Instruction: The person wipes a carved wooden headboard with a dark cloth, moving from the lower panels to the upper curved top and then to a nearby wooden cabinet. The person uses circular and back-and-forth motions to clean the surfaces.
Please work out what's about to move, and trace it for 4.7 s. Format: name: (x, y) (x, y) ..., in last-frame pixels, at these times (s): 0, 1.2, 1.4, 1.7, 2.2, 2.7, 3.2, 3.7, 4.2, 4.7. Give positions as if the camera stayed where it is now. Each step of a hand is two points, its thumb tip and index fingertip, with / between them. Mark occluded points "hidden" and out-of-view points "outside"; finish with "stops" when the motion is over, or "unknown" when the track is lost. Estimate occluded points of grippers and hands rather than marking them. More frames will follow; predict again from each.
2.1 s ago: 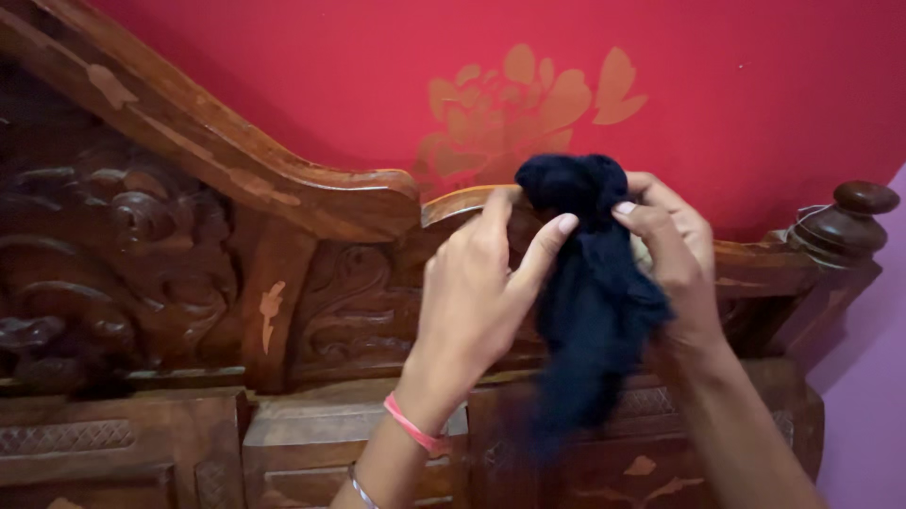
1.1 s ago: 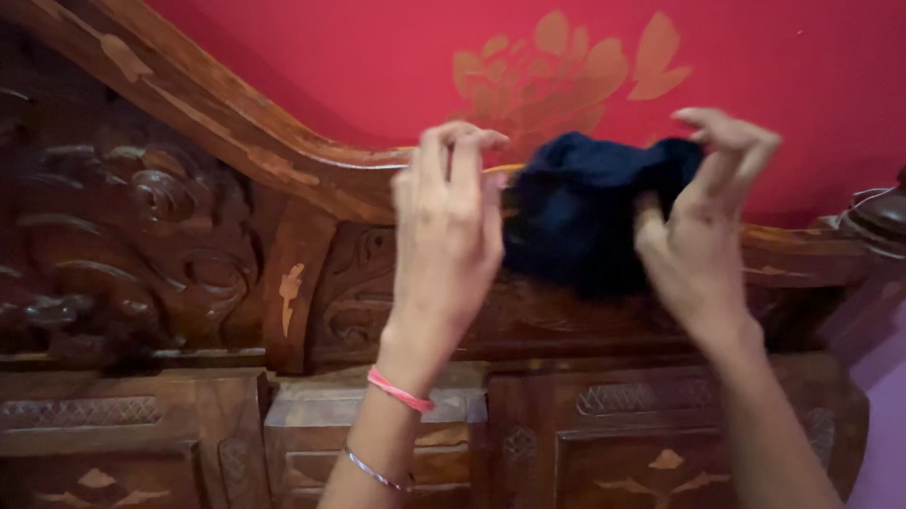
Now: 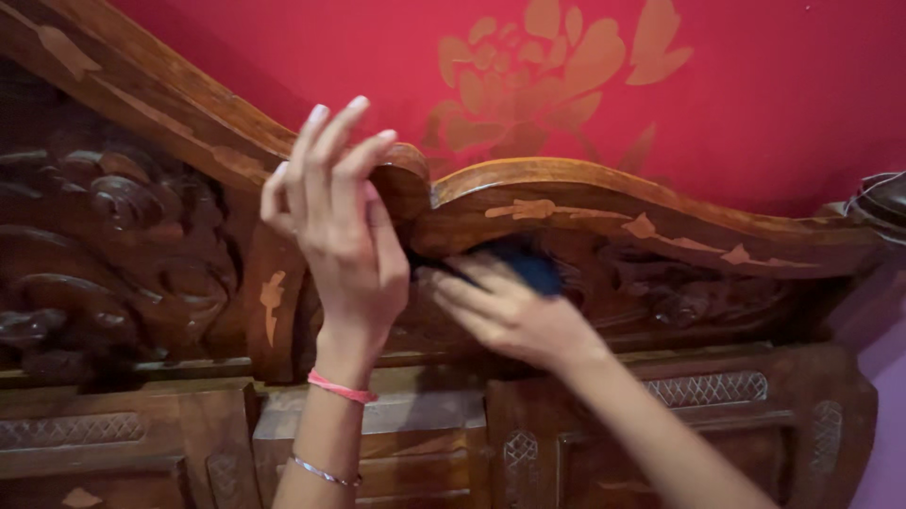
dark navy cloth: (521, 271) (596, 360) (498, 340) (517, 264) (593, 350) (633, 333) (703, 342) (765, 241) (859, 282) (784, 259)
left hand: (368, 183)/(388, 133) (529, 232)/(534, 180) (493, 206)/(489, 155) (487, 209)/(493, 168) (500, 210)/(503, 191) (582, 255)/(622, 200) (563, 198)/(556, 128) (573, 171)/(563, 145) (560, 170)/(557, 156) (643, 205)/(632, 143)
right hand: (465, 308)/(436, 283) (629, 354)/(606, 319) (517, 333)/(500, 298) (553, 311)/(535, 269) (639, 357)/(611, 320) (666, 334)/(640, 296) (749, 335)/(724, 320) (801, 228)/(789, 192) outside (827, 241)/(848, 217)

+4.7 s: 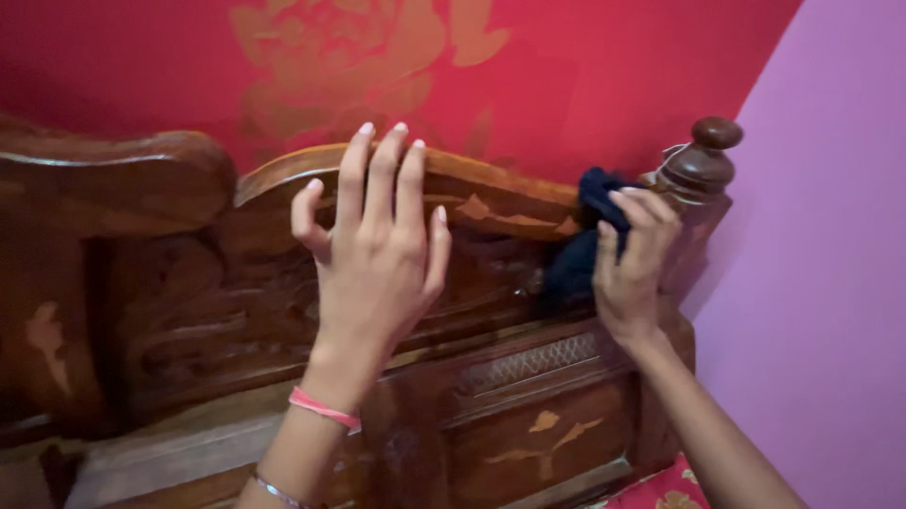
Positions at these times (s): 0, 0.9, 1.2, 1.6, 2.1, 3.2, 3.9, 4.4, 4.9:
dark navy cloth: (586, 240) (706, 243) (752, 187) (692, 156) (693, 212) (699, 172) (737, 162) (726, 149) (708, 169)
left hand: (438, 210)/(411, 149) (458, 212)/(435, 162) (466, 218)/(443, 164) (468, 216)/(452, 162) (467, 225)/(454, 172) (459, 222)/(437, 171) (470, 234)/(444, 169) (473, 232)/(446, 163) (469, 232)/(445, 174)
right hand: (612, 220)/(624, 196) (689, 242)/(733, 240) (743, 198)/(796, 169) (679, 141)/(695, 135) (707, 149)/(723, 149) (654, 181)/(748, 158) (716, 164)/(718, 143) (697, 156)/(777, 149) (692, 154)/(744, 148)

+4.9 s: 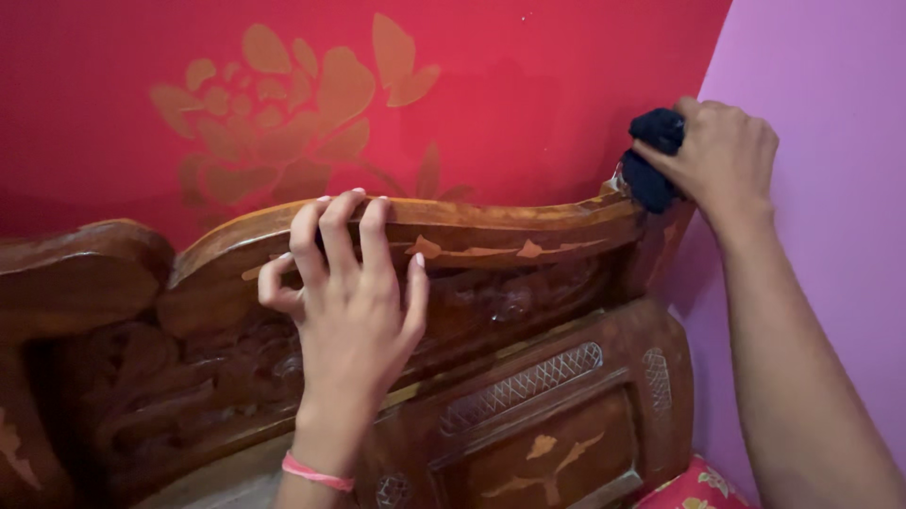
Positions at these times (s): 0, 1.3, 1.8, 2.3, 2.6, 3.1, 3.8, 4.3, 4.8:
dark navy cloth: (654, 156) (645, 235) (526, 226) (306, 229) (264, 233) (410, 254) (222, 342) (327, 308) (377, 388)
left hand: (415, 260)/(379, 206) (417, 260)/(373, 206) (349, 265)/(342, 193) (215, 271)/(186, 201) (222, 282)/(160, 200) (22, 288)/outside (2, 399)/(12, 265) (14, 376)/(25, 261) (105, 317)/(65, 240)
right hand: (636, 144)/(686, 131) (614, 257)/(676, 201) (476, 263)/(522, 200) (258, 321)/(266, 231) (284, 295)/(242, 269) (400, 285)/(392, 244) (236, 358)/(207, 347) (360, 324)/(323, 306) (396, 403)/(363, 377)

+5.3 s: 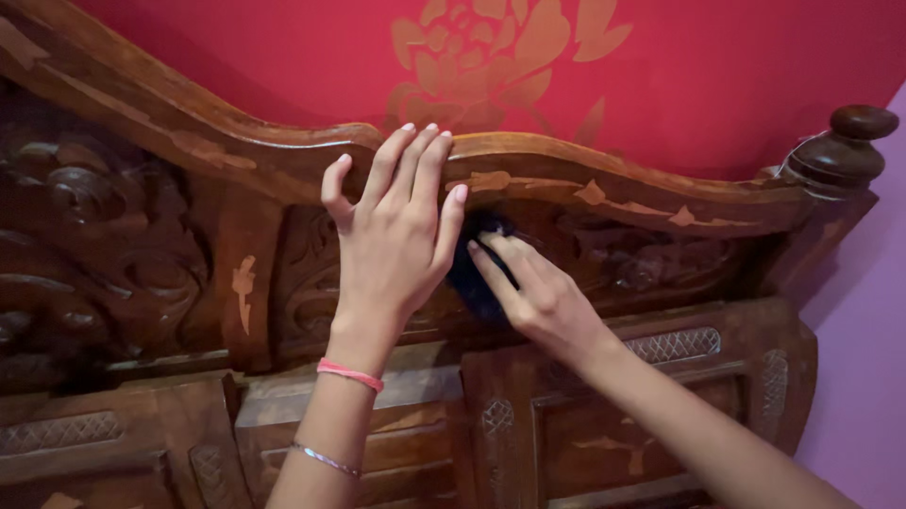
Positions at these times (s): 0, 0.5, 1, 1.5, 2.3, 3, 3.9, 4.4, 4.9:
dark navy cloth: (478, 271) (524, 324) (540, 256) (564, 309) (535, 333) (457, 346) (580, 342) (434, 361) (614, 323)
left hand: (459, 187)/(440, 135) (477, 182)/(446, 149) (486, 198)/(462, 140) (483, 221)/(473, 149) (461, 213)/(439, 159) (459, 216)/(436, 157) (469, 229)/(461, 168) (467, 234)/(461, 171) (543, 311)/(570, 276)
right hand: (507, 283)/(480, 243) (543, 330)/(530, 308) (579, 267)/(548, 231) (596, 323)/(572, 296) (563, 344)/(539, 318) (480, 368)/(450, 349) (597, 364)/(555, 323) (436, 378)/(413, 365) (654, 338)/(625, 318)

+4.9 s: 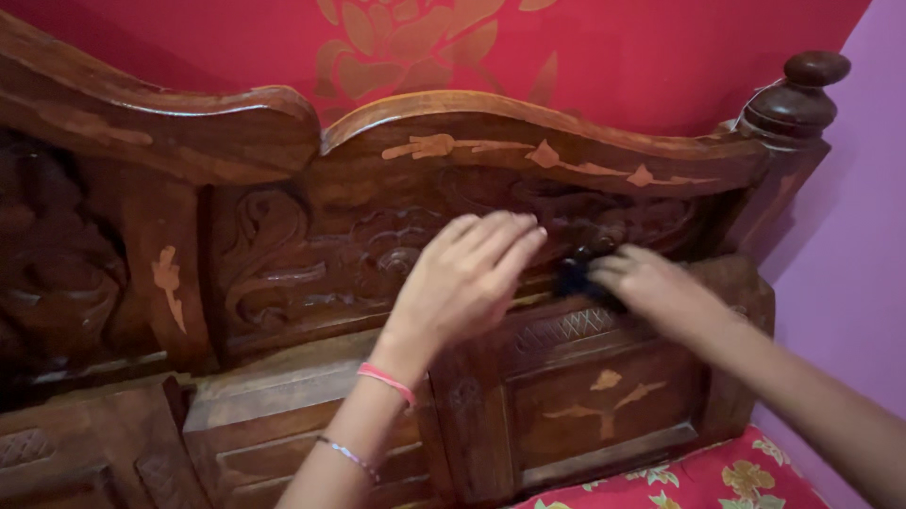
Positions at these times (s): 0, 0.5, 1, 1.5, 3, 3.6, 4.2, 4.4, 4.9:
dark navy cloth: (583, 279) (630, 276) (414, 225) (406, 240) (411, 208) (413, 288) (377, 248) (373, 269) (517, 216)
left hand: (511, 268)/(536, 229) (513, 278)/(551, 221) (418, 266)/(371, 234) (398, 285)/(396, 248) (405, 238)/(386, 203) (408, 317)/(398, 294) (368, 274)/(352, 254) (374, 296)/(353, 281) (493, 273)/(499, 227)
right hand: (623, 289)/(594, 272) (653, 297)/(630, 272) (434, 268)/(411, 218) (418, 297)/(406, 252) (436, 275)/(410, 230) (448, 349)/(415, 311) (399, 301)/(369, 262) (399, 327)/(368, 291) (538, 260)/(512, 234)

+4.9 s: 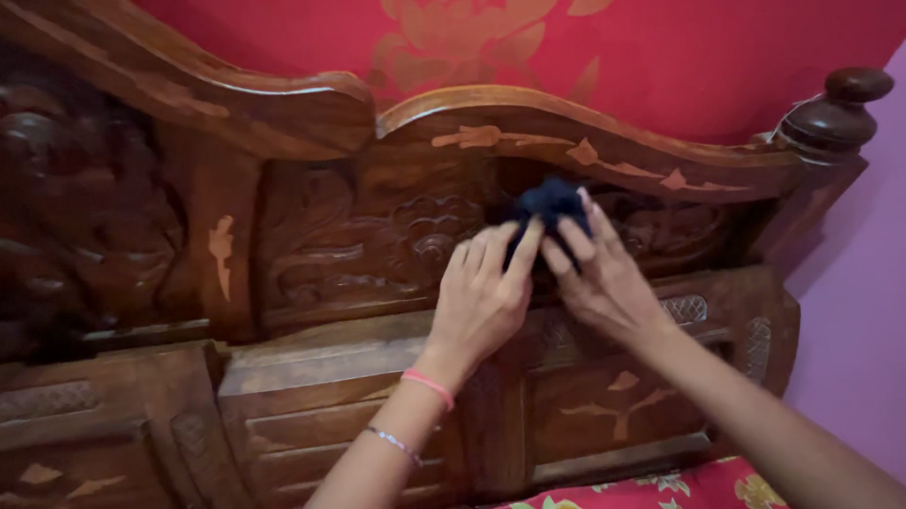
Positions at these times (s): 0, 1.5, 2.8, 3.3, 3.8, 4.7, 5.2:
dark navy cloth: (548, 215) (643, 214) (711, 228) (775, 231) (746, 232) (715, 276) (645, 284)
left hand: (520, 270)/(530, 224) (593, 276)/(610, 216) (676, 278)/(692, 216) (689, 262)/(730, 208) (667, 258)/(710, 215) (592, 262)/(629, 225) (562, 328)/(552, 314)
right hand: (565, 261)/(542, 232) (658, 266)/(635, 228) (729, 260)/(715, 218) (811, 240)/(808, 210) (744, 245)/(760, 212) (740, 295)/(718, 268) (667, 289)/(650, 265)

